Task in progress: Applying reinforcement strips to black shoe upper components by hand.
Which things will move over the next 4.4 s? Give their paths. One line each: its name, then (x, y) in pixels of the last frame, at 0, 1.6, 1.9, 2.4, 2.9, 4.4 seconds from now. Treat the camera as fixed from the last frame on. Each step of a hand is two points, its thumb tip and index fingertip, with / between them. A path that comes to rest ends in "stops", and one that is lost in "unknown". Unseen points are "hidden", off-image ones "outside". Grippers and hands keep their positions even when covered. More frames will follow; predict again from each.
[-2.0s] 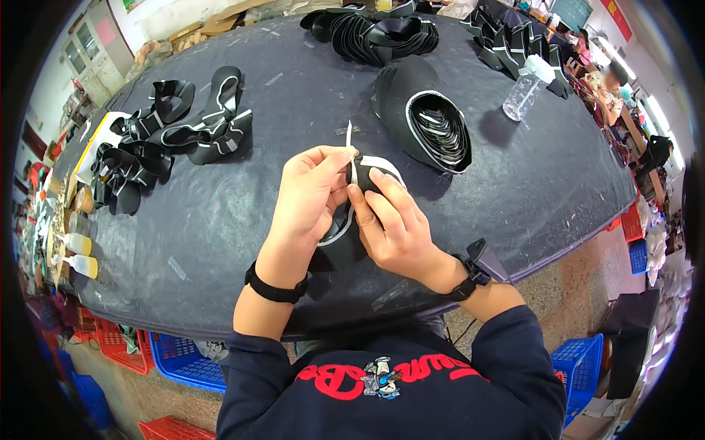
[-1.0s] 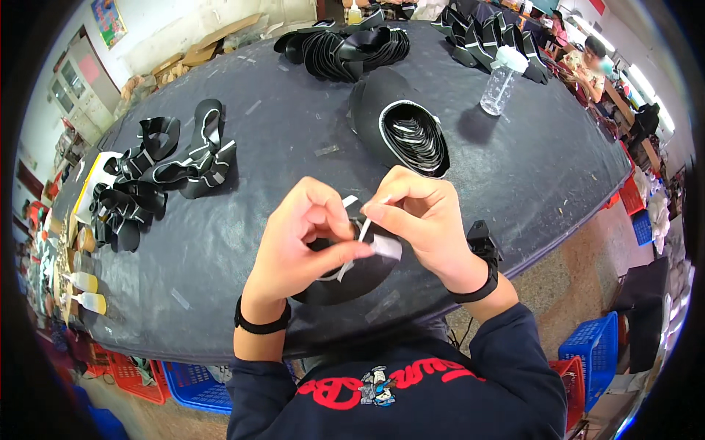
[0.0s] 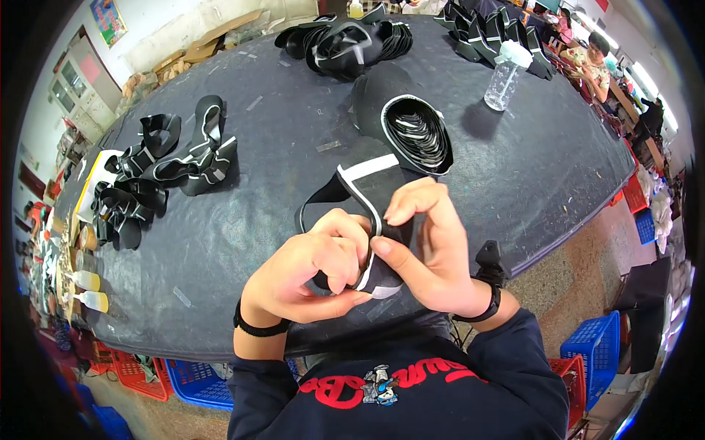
black shoe upper with white strips: (366, 214) (370, 285) (372, 293) (374, 275) (367, 275) (380, 313)
left hand: (367, 294)/(333, 289) (387, 323)/(363, 283) (385, 313)/(364, 281) (373, 280)/(357, 258) (378, 285)/(363, 261) (380, 302)/(374, 271)
right hand: (377, 237)/(388, 217) (410, 297)/(410, 292) (406, 297)/(414, 293) (402, 272)/(408, 251) (402, 258)/(410, 250) (404, 295)/(410, 292)

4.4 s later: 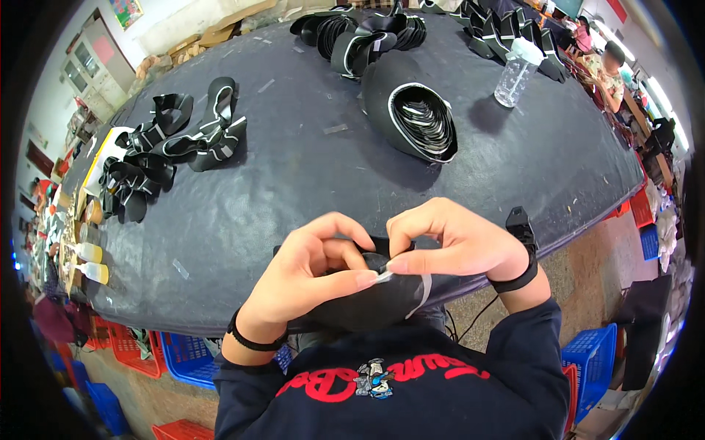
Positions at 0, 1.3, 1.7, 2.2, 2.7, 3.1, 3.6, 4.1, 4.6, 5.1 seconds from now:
black shoe upper with white strips: (369, 288) (414, 145) (428, 136) (411, 116) (412, 111) hidden hidden hidden hidden hidden
black shoe upper with white strips: (217, 148) (217, 148) (217, 148) (217, 148) (217, 148) (218, 146) (209, 132) (321, 214) (327, 209) (285, 180)
black shoe upper with white strips: (220, 104) (220, 104) (220, 104) (220, 104) (220, 104) (220, 104) (244, 146) (254, 161) stops
left hand: (369, 276)/(366, 245) (330, 215)/(318, 179) (336, 228)/(325, 195) unknown
right hand: (394, 270)/(401, 270) (441, 204)/(441, 159) (470, 192)/(463, 160) (431, 168)/(451, 115) (431, 171)/(448, 107) (558, 398)/(563, 387) unknown

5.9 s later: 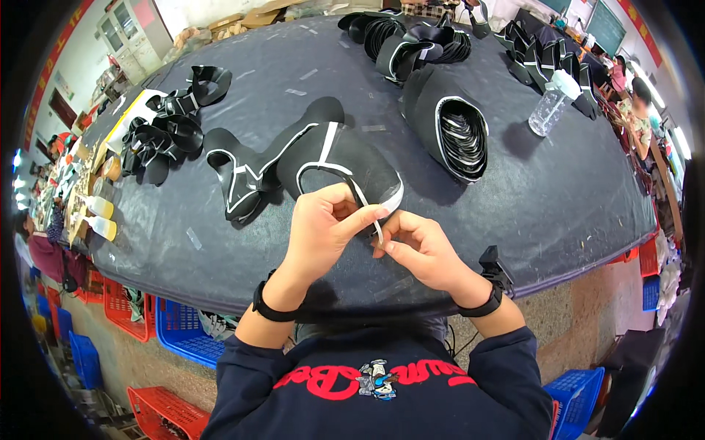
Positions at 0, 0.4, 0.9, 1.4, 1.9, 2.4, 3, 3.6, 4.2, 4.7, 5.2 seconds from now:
black shoe upper with white strips: (342, 170) (331, 173) (338, 214) (351, 231) (357, 246) (342, 250) (343, 250) (350, 255) (350, 254) (345, 245) (352, 251)
left hand: (380, 208)/(356, 221) (358, 193)/(350, 209) (362, 224)/(335, 160) (350, 224)/(360, 194) (375, 241)/(381, 228) (331, 208)/(341, 210) (343, 217)/(344, 196) (342, 216)/(345, 210) (337, 211)/(338, 207) (326, 200)/(327, 197) (330, 216)/(333, 212)
right hand: (383, 244)/(381, 242) (390, 225)/(395, 215) (393, 228)/(382, 206) (399, 234)/(394, 222) (393, 181)/(395, 174) (365, 242)/(370, 221) (373, 233)/(383, 221) (361, 213)/(353, 203) (365, 204)/(360, 198) (364, 222)/(367, 200) (376, 212)/(365, 172)

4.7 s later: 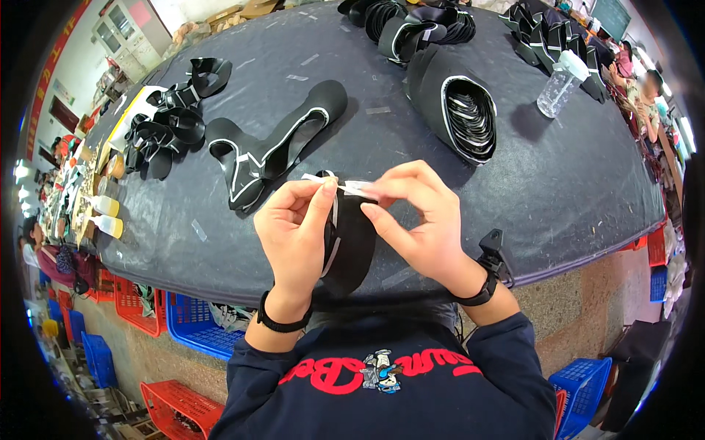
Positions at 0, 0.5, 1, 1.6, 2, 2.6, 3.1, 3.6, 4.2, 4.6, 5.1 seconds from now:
black shoe upper with white strips: (347, 233) (355, 239) (345, 236) (338, 220) (342, 238) (335, 236) (333, 250) (366, 248) (461, 178) (474, 136) (455, 110)
left hand: (328, 186)/(329, 184) (333, 203)/(336, 199) (329, 190)/(330, 190) (317, 169)/(324, 171) (331, 183)/(335, 185) (348, 267)/(322, 265) (347, 287)/(322, 287) (344, 277)/(338, 264) (421, 287)/(420, 260) unknown
right hand: (368, 209)/(370, 185) (381, 198)/(368, 156) (349, 229)/(354, 215) (356, 227)/(343, 206) (376, 208)/(364, 178) (353, 247)/(354, 238) (354, 261)/(345, 217) (349, 279)/(381, 280) (455, 295)/(498, 274) (482, 203)/(493, 155) (467, 165)/(476, 131)

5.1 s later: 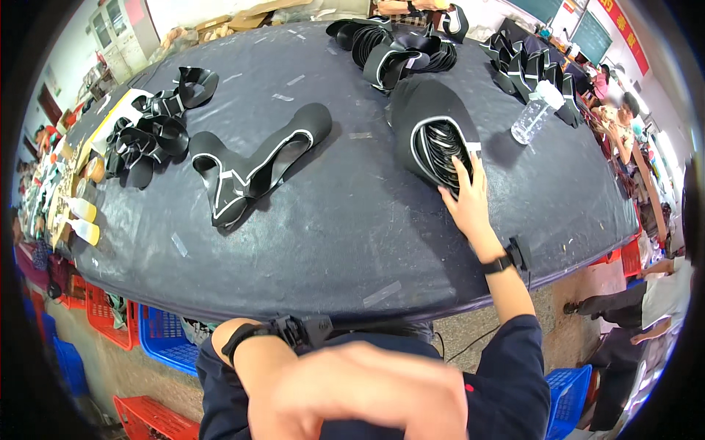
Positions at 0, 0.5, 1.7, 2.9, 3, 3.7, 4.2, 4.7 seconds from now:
black shoe upper with white strips: (286, 151) (275, 146) (422, 165) (323, 190) (318, 193) (320, 197) (303, 204) (308, 214)
black shoe upper with white strips: (220, 179) (220, 179) (297, 201) (247, 206) stops
left hand: outside (253, 189)/(247, 184) (267, 190)/(243, 152) (365, 231)/(352, 234) (365, 227)/(353, 231) (333, 182)/(353, 211) (349, 196)/(337, 222) (336, 194)/(333, 223)
right hand: (446, 189)/(456, 157) (426, 190)/(438, 154) (448, 145)/(432, 149) (384, 248)/(392, 240) (380, 248)/(386, 243) (373, 243)/(371, 247) (378, 243)/(379, 243) (372, 231)/(379, 209)

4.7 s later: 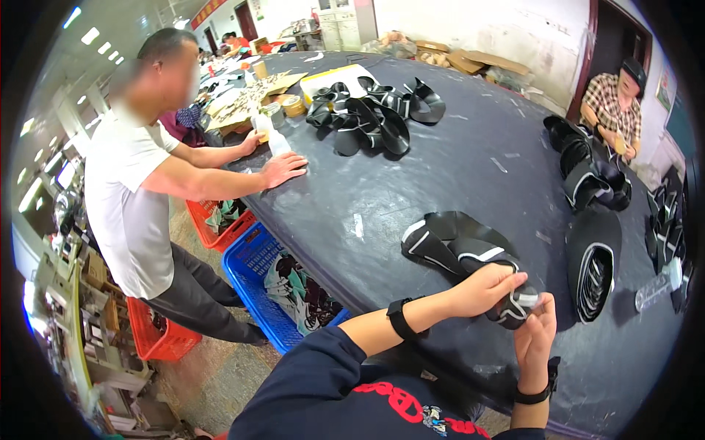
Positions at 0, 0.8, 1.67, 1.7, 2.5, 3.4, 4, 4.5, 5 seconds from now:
black shoe upper with white strips: (496, 277) (489, 281) (495, 286) (495, 285) (494, 295) (478, 292) (478, 292) (505, 278) (520, 297)
squeeze bottle of yellow glue: (279, 145) (279, 145) (273, 138) (274, 137) (296, 131) (307, 140) stops
left hand: (524, 275)/(505, 294) (439, 214)/(433, 214) (291, 139)/(280, 126) (291, 139)/(280, 126) (298, 127)/(284, 105) (259, 122)/(269, 127) (307, 132)/(300, 137) (455, 301)/(462, 303) (506, 277)/(517, 289)
right hand: (526, 316)/(537, 302) (535, 319)/(544, 309) (540, 316)/(547, 305) (540, 316)/(546, 304) (534, 320)/(543, 311) (521, 321)/(530, 312) (522, 326)/(532, 318) (515, 328)/(543, 288) (542, 326)/(561, 303)

